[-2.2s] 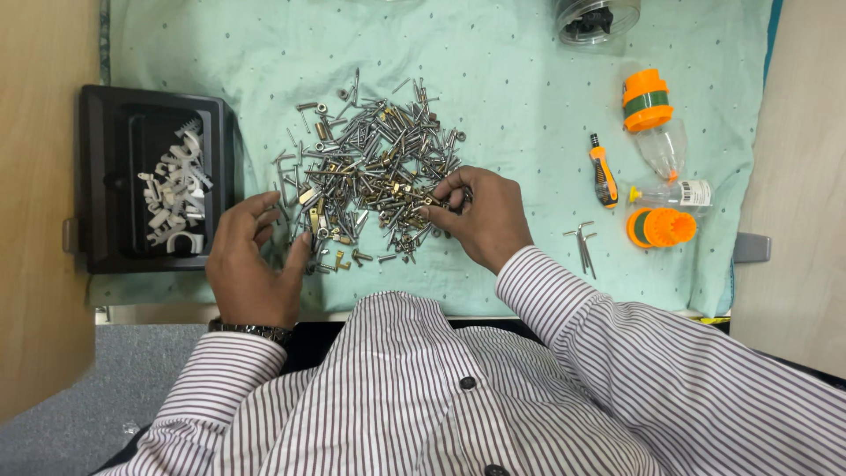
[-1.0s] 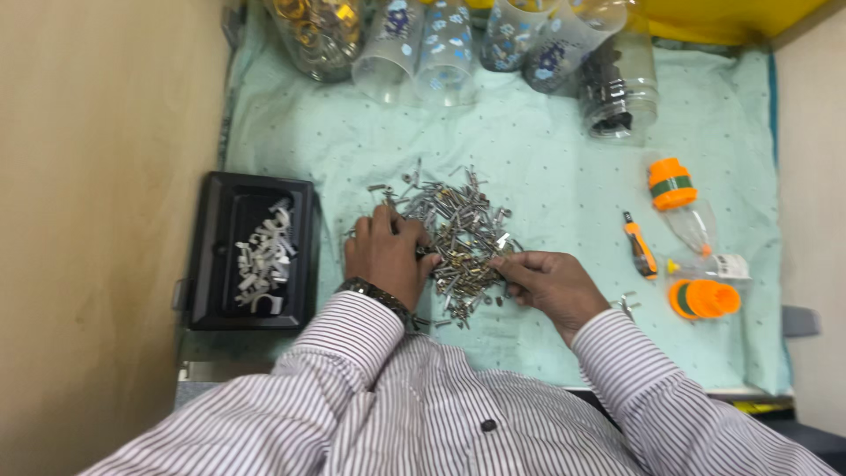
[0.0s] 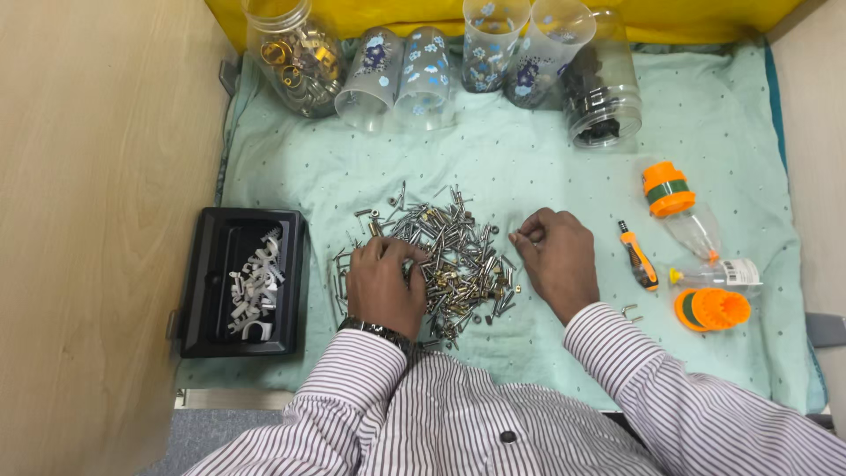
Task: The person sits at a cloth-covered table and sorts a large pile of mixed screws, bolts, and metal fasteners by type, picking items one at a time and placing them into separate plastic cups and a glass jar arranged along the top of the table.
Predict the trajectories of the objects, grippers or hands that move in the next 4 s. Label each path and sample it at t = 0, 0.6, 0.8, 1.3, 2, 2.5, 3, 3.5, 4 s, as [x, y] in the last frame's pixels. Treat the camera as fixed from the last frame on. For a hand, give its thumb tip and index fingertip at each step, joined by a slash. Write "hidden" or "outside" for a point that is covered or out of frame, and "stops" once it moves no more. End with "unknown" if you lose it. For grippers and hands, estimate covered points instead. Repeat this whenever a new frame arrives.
pile of mixed screws and fasteners: [449, 262] [449, 262] [449, 262] [449, 262] [445, 244] [436, 244] [427, 240] [413, 245] [410, 244]
small bunch of long screws: [522, 187] [529, 90] [533, 21] hidden hidden hidden hidden hidden hidden
left hand: [413, 273]/[416, 263] [479, 167]/[491, 138] [467, 162]/[484, 145] [428, 183]/[429, 165] [447, 328]/[388, 238] [432, 320]/[380, 250] [411, 281]/[378, 234] [422, 326]/[347, 256] [409, 341]/[347, 272]
right hand: [512, 234]/[527, 230] [558, 64]/[523, 62] [596, 1]/[538, 5] outside [482, 312]/[503, 215] [491, 246]/[493, 209] [473, 304]/[477, 240] [443, 324]/[454, 235] [444, 318]/[462, 227]

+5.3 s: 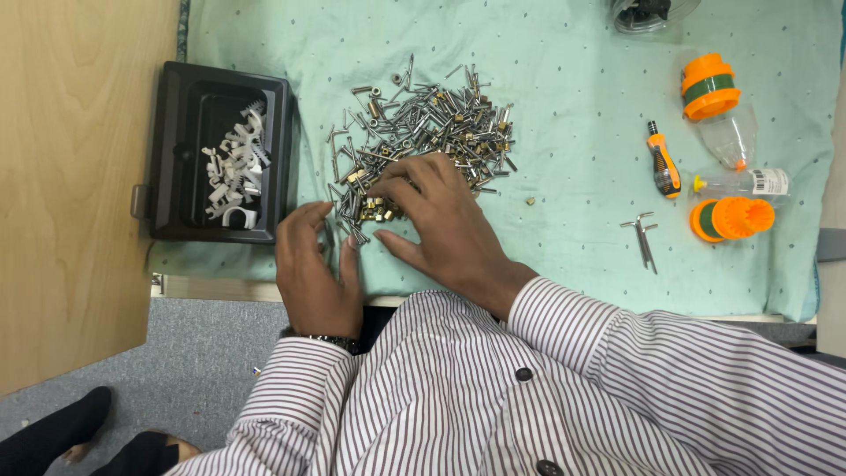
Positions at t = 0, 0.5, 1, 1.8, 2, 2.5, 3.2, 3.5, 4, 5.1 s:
pile of mixed screws and fasteners: [423, 139] [433, 124] [440, 167] stops
small bunch of metal screws: hidden hidden [480, 174] [464, 200] [472, 201] [456, 217] [460, 217] [483, 192] [514, 172] outside
long silver screw: hidden hidden hidden hidden [355, 202] [364, 193] [429, 194] [476, 188] hidden hidden
left hand: [346, 239]/[325, 204] [340, 248]/[350, 231] [355, 227]/[355, 207] [343, 199]/[333, 185] [350, 199]/[334, 197] [375, 197]/[361, 190] [432, 205]/[427, 185] [406, 189]/[399, 169] [430, 186]/[440, 176] [424, 101]/[440, 89]
right hand: [383, 238]/[376, 193] [381, 213]/[388, 198] [474, 165]/[473, 155] [440, 208]/[454, 206] [459, 195]/[466, 194] [458, 190]/[442, 188] [461, 192]/[444, 202] [496, 186]/[485, 175] [532, 146]/[506, 145] outside

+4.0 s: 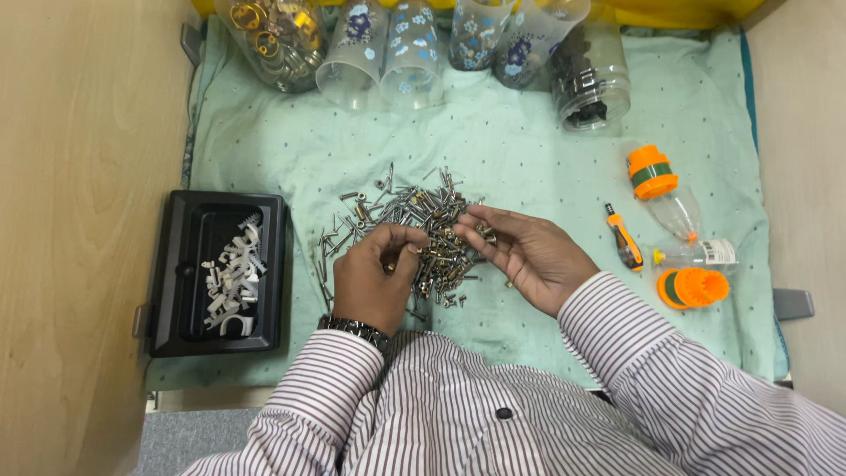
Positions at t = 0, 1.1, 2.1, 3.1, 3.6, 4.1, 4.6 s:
small bunch of metal screws: [481, 231] outside hidden hidden hidden hidden hidden
left hand: [410, 247]/[419, 239] [399, 180]/[412, 171] [433, 317]/[404, 234] [386, 281]/[394, 253] [383, 270]/[388, 251] [370, 261]/[366, 246] [404, 290]/[378, 236]
right hand: [492, 209]/[472, 210] outside [463, 282]/[483, 208] [524, 230]/[503, 210] [497, 247]/[507, 225] [492, 245]/[494, 231] [469, 293]/[491, 210]

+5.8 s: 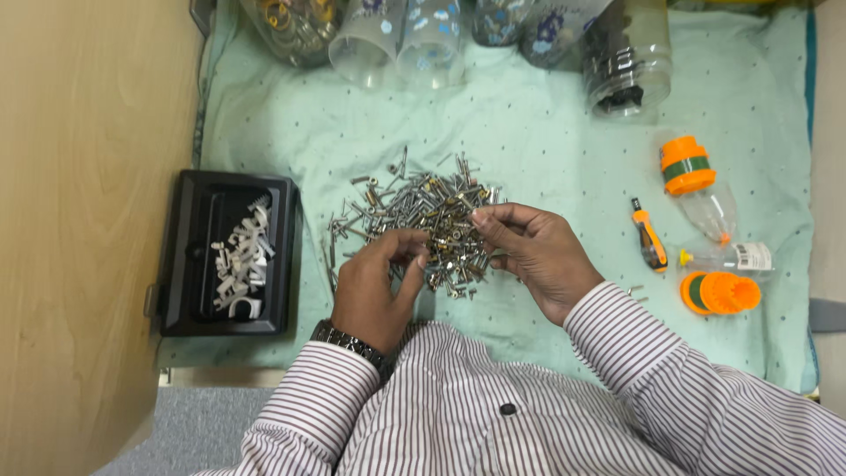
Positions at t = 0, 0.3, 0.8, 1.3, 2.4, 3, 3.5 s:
pile of mixed screws and fasteners: [426, 218] [426, 218] [426, 218] [446, 215] [444, 220] stops
single metal screw: [476, 216] [505, 85] hidden hidden hidden hidden hidden
left hand: [419, 262]/[421, 237] [416, 249]/[421, 227] [406, 242]/[410, 218] [411, 266]/[398, 202] [385, 230]/[381, 205] [406, 279]/[377, 212] [419, 285]/[379, 224]
right hand: [483, 219]/[473, 222] [517, 102]/[516, 113] outside [463, 273]/[480, 192] [498, 232]/[500, 208] [483, 289]/[515, 197] [474, 266]/[492, 221]

